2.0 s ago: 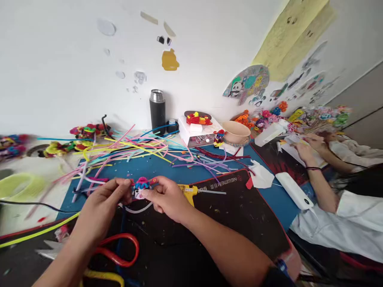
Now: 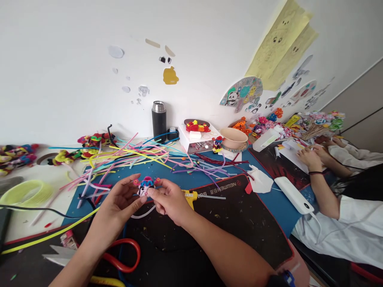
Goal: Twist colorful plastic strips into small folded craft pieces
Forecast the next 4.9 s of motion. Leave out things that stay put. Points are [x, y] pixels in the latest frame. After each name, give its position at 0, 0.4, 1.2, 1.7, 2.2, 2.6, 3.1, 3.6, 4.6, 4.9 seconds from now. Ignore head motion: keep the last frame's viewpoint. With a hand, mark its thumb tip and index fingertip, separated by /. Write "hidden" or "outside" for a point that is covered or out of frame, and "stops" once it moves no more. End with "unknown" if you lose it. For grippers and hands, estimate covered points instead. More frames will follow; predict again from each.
small blue, pink and white craft figure: [146, 187] [145, 186] [136, 182] [143, 185] stops
left hand: [148, 195]/[141, 177] [147, 194]/[139, 173] [138, 189]/[128, 169] [143, 192]/[134, 171] [144, 192]/[136, 174] stops
right hand: [146, 189]/[152, 188] [155, 179]/[156, 184] [162, 173]/[159, 179] [161, 175]/[159, 181] [160, 176]/[160, 183] [158, 177]/[160, 184] [158, 178]/[160, 185] stops

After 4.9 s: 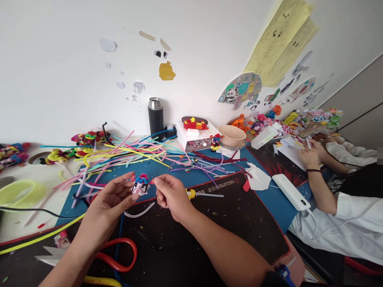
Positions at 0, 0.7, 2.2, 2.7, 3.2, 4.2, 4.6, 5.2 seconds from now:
left hand: [140, 193]/[134, 174] [140, 191]/[134, 174] [140, 191]/[134, 172] [143, 194]/[137, 172] [131, 184]/[133, 183] [135, 185]/[134, 193] [139, 192]/[140, 186] [141, 195]/[142, 185]
right hand: [152, 177]/[154, 185] [153, 177]/[155, 185] [142, 188]/[149, 190] [140, 191]/[146, 192] [137, 196]/[145, 194] [136, 199]/[143, 198] [139, 195]/[146, 193] [135, 195]/[145, 189]

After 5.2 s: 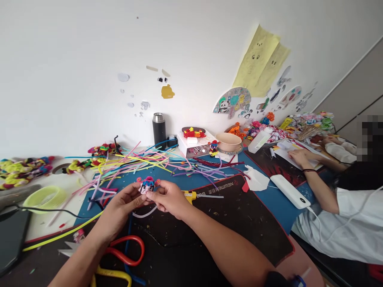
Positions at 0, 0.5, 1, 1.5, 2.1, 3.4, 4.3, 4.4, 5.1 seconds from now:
small blue, pink and white craft figure: [147, 186] [133, 179] [127, 176] [128, 177] [130, 177] [140, 180] [141, 183] stops
left hand: [148, 194]/[148, 187] [137, 188]/[129, 182] [132, 184]/[124, 181] [133, 184]/[124, 181] [135, 186]/[126, 179] [144, 192]/[140, 183] [128, 179]/[133, 184] [127, 179]/[132, 184] [130, 180]/[131, 190]
right hand: [142, 194]/[151, 191] [145, 187]/[147, 189] [153, 170]/[152, 174] [151, 175]/[149, 179] [143, 182]/[145, 182] [140, 187]/[144, 185] [138, 191]/[144, 190] stops

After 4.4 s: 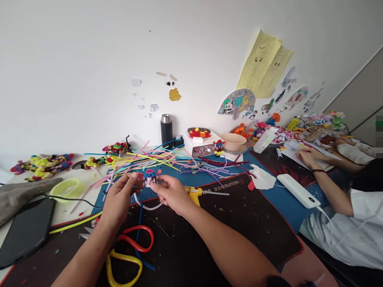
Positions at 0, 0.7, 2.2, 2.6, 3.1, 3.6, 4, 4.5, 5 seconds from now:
small blue, pink and white craft figure: [150, 177] [151, 179] [153, 180] [153, 181] [150, 182] [147, 181] [143, 179] [153, 172] [159, 171]
left hand: [138, 172]/[142, 178] [141, 174]/[141, 183] [146, 185]/[144, 165] [150, 189]/[147, 169] [150, 188]/[149, 172] [148, 186]/[146, 171] [146, 183]/[141, 168] [151, 178]/[148, 167] [156, 176]/[154, 168]
right hand: [147, 183]/[153, 184] [147, 186]/[152, 186] [147, 184]/[152, 185] [147, 184]/[150, 185] [145, 186]/[150, 188] [147, 184]/[150, 184] [158, 174]/[157, 178] [172, 165]/[168, 170] [172, 164]/[169, 170]

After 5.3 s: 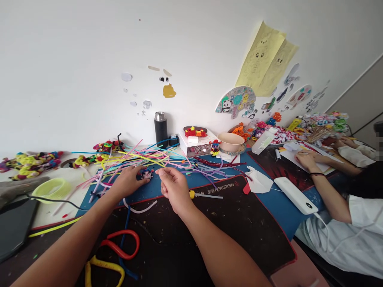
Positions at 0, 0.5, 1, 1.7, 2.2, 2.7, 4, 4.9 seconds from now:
yellow hot glue gun: [192, 195] [192, 195] [192, 195] [192, 195] [192, 195] [184, 197] [195, 187] [195, 187]
left hand: [148, 177]/[146, 168] [143, 179]/[141, 167] [137, 176]/[139, 168] [139, 174]/[142, 169] [149, 182]/[152, 181] [186, 221]/[192, 216] [170, 199]/[172, 196] [161, 189]/[161, 193]
right hand: [158, 168]/[156, 174] [156, 170]/[155, 175] [156, 171]/[155, 176] [155, 172]/[154, 176] [167, 168]/[165, 175] [203, 189]/[199, 195] [203, 198]/[198, 203] [198, 201]/[195, 209]

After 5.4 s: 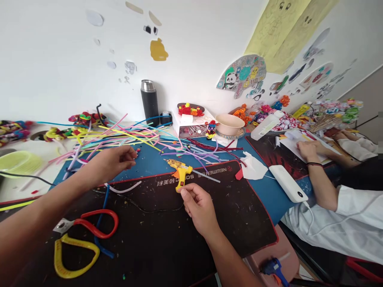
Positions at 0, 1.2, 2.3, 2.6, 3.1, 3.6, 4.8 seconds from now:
right hand: [181, 188]/[177, 194] [174, 184]/[173, 191] [136, 159]/[135, 163] [144, 158]/[143, 162] [144, 162]/[143, 163] [144, 162]/[143, 164] [144, 165]/[143, 168]

